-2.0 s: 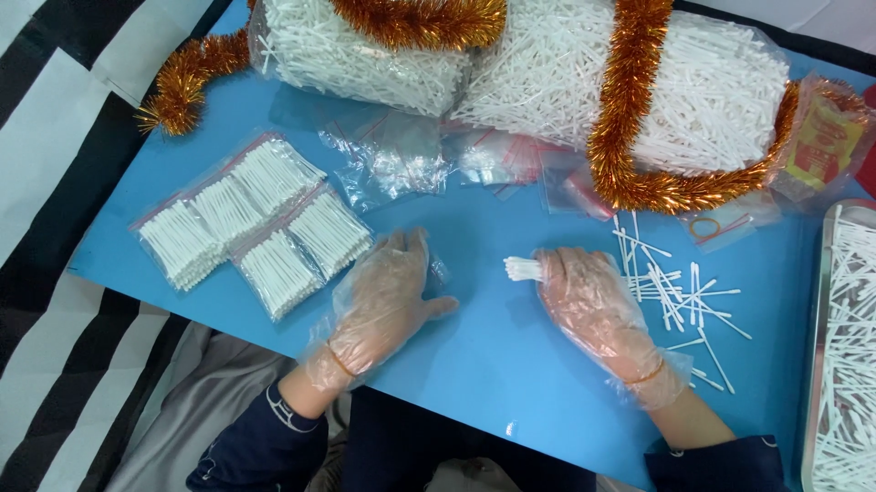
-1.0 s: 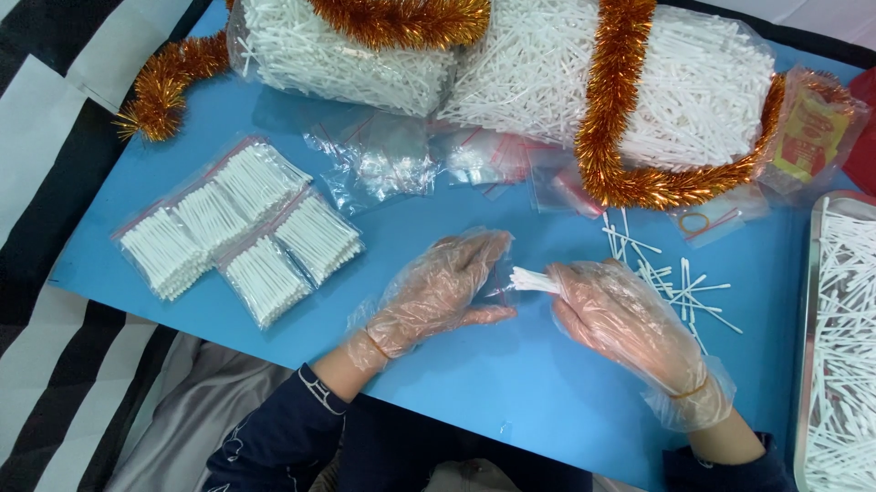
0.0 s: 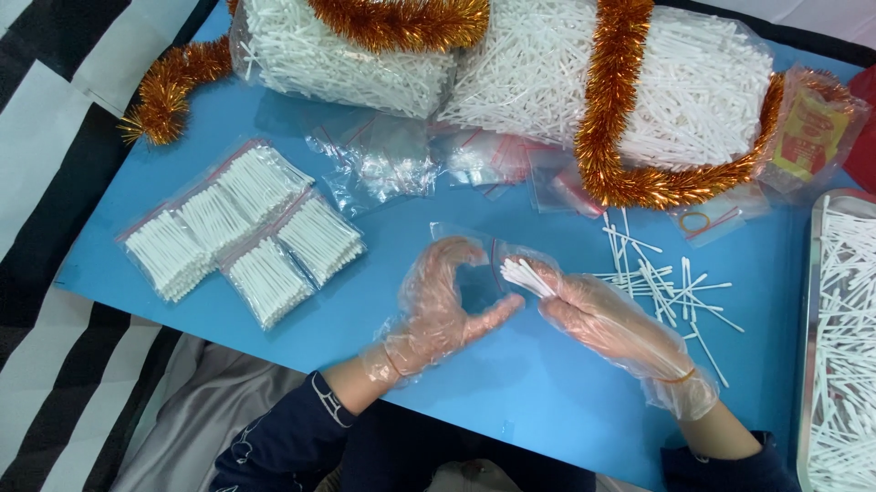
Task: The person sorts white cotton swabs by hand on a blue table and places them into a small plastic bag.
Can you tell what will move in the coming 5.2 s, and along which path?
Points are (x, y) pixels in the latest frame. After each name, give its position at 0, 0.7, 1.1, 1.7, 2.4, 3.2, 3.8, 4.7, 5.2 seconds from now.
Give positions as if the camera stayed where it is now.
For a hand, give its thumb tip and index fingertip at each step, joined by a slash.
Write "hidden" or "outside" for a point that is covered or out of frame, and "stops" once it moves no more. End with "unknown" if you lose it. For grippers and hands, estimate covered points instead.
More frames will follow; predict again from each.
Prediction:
thick bundle of white cotton swabs: (530, 279) (537, 267) (514, 302) (521, 282) (519, 289) (526, 279) (533, 268) (527, 275) (509, 279)
small clear zip bag: (469, 254) (488, 250) (506, 251) (514, 236) (498, 270) (514, 281) (515, 270) (530, 267) (513, 274)
left hand: (518, 302)/(480, 256) (475, 270)/(461, 279) (479, 275)/(467, 276) (486, 276)/(503, 245) (466, 272)/(459, 272) (476, 273)/(514, 255) (512, 271)/(512, 288) (535, 300)/(539, 275) (553, 297)/(528, 284)
right hand: (532, 316)/(522, 307) (533, 311)/(502, 268) (529, 331)/(498, 265) (539, 319)/(521, 265) (548, 309)/(551, 308) (576, 319)/(530, 267) (532, 311)/(545, 230) (560, 261)/(560, 250) (535, 277)/(527, 256)

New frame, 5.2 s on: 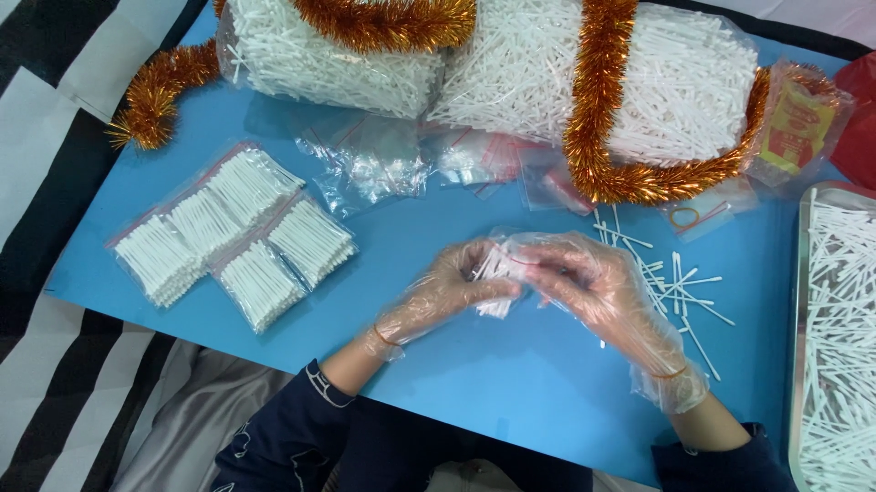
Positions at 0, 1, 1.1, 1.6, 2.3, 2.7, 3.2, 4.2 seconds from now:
thick bundle of white cotton swabs: (497, 279) (506, 286) (504, 284) (515, 290) (511, 292) (517, 288) (514, 284) (510, 296)
small clear zip bag: (501, 273) (509, 282) (506, 281) (516, 283) (513, 287) (519, 284) (516, 278) (511, 289)
left hand: (541, 297)/(516, 283) (541, 312)/(531, 287) (541, 314)/(533, 280) (523, 297)/(496, 306) (529, 291)/(492, 298) (516, 297)/(516, 300) (507, 275)/(512, 273) (504, 259)/(509, 271)

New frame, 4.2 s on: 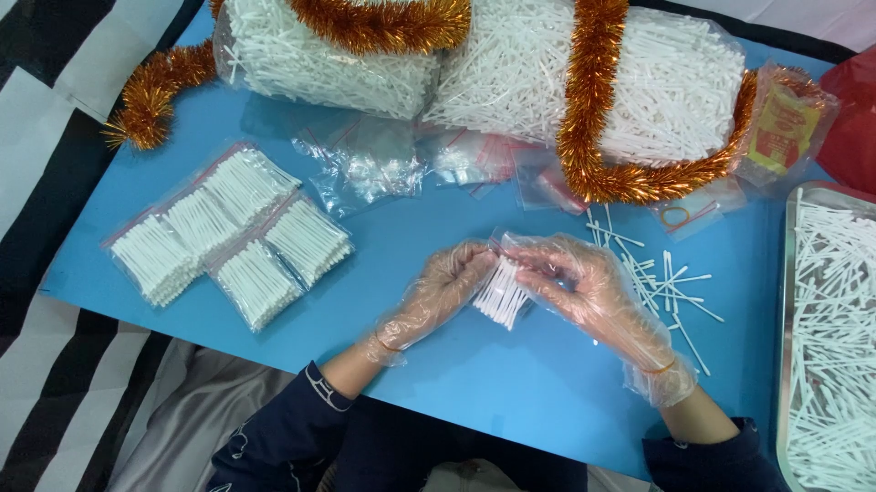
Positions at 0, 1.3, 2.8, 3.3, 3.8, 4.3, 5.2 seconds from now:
thick bundle of white cotton swabs: (502, 292) (506, 310) (394, 270) (283, 238) (301, 246) stops
small clear zip bag: (504, 286) (506, 303) (392, 263) (281, 234) (299, 243) stops
left hand: (496, 257)/(502, 269) (513, 264)/(521, 263) (373, 283)/(358, 285) (231, 262)/(221, 245) (253, 257)/(248, 243) (316, 323)/(308, 300) (581, 326)/(569, 255)
right hand: (511, 276)/(503, 259) (508, 271)/(516, 273) (383, 279)/(390, 272) (265, 239)/(261, 205) (269, 232)/(269, 209) (296, 286)/(293, 272) (608, 301)/(628, 250)

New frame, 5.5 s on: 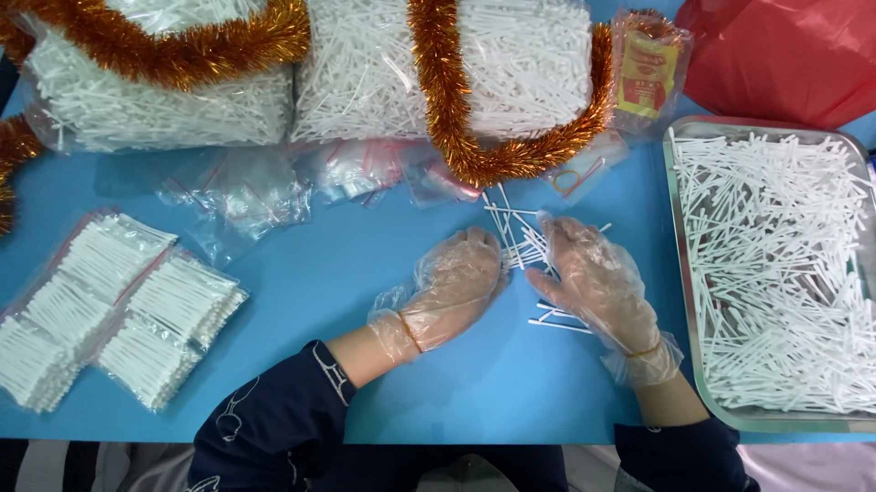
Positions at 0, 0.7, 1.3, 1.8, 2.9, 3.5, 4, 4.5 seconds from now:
small bunch of white cotton swabs: (521, 253) (516, 249) (486, 243) (506, 273) (592, 233) (527, 278) (500, 286) (473, 294)
left hand: (500, 286)/(485, 248) (511, 267)/(496, 253) (471, 254)/(453, 257) (509, 277)/(509, 274) (529, 241)/(552, 203) (520, 312)/(514, 304) (476, 313)/(475, 306) (484, 311)/(468, 334)
right hand: (530, 278)/(546, 225) (530, 263)/(530, 248) (535, 265)/(540, 225) (506, 269)/(508, 236) (580, 229)/(587, 214) (518, 270)/(520, 249) (453, 306)/(437, 280) (477, 296)/(466, 265)

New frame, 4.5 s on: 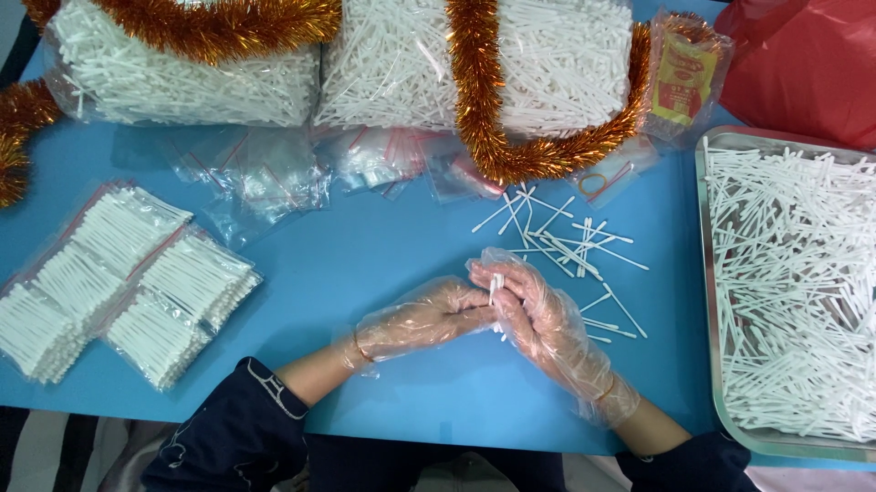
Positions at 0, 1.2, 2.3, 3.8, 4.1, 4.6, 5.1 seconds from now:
small bunch of white cotton swabs: (495, 294) hidden (468, 318) (359, 272) (373, 261) (360, 261) (364, 262)
left hand: (508, 313)/(491, 335) (488, 308)/(479, 319) (454, 343)/(465, 364) (346, 302)/(348, 273) (342, 305)/(353, 282) (342, 305)/(332, 273) (329, 315)/(338, 281)
right hand: (500, 297)/(490, 263) (474, 312)/(467, 295) (441, 314)/(437, 289) (295, 259)/(285, 249) (316, 247)/(304, 241) (370, 276)/(371, 266) (371, 262)/(351, 235)

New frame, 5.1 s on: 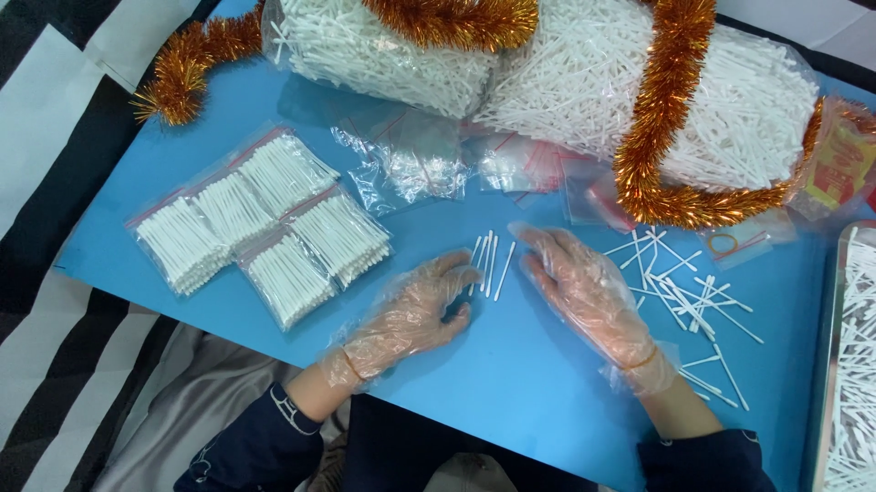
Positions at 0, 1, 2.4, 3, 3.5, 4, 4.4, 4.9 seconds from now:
small bunch of white cotton swabs: (682, 303) (678, 293) (671, 288) (647, 307) (628, 323) (633, 315) (626, 319) (618, 315)
left hand: (467, 304)/(483, 274) (639, 353)/(626, 318) (744, 330)/(752, 314) (652, 326)/(657, 321) (674, 340)/(679, 346) (689, 337)/(694, 345) (679, 328)/(684, 331) (671, 329)/(679, 343)
right hand: (524, 265)/(514, 235) (698, 305)/(710, 270) (730, 294)/(713, 293) (687, 325)/(693, 299) (689, 337)/(708, 285) (698, 332)/(698, 306) (721, 324)/(722, 316) (694, 323)/(693, 312)

